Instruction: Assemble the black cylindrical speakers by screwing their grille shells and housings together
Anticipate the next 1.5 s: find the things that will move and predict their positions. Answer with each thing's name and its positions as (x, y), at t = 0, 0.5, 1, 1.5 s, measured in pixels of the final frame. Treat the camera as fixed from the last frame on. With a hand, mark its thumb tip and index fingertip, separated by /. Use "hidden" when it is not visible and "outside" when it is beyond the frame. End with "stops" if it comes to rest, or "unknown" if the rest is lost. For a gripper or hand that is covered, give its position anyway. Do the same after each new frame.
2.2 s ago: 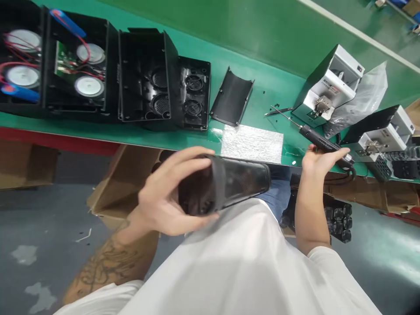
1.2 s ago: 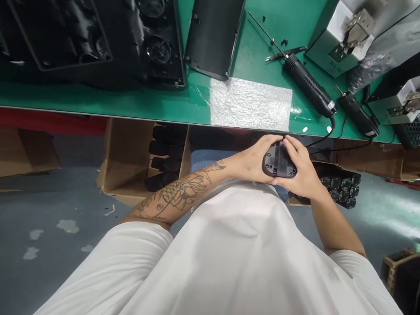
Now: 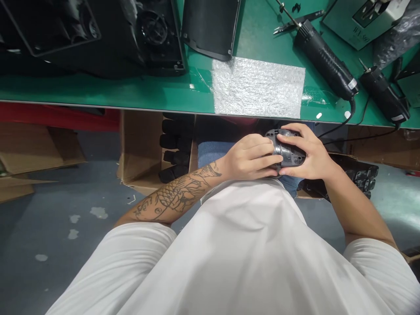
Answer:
black cylindrical speaker: (285, 150) (278, 148) (279, 146) (278, 163)
left hand: (273, 177)/(277, 162) (270, 172)/(275, 158) (268, 166)/(277, 149) (276, 187)/(283, 129)
right hand: (278, 177)/(274, 138) (274, 171)/(268, 137) (276, 165)/(270, 132) (281, 194)/(274, 138)

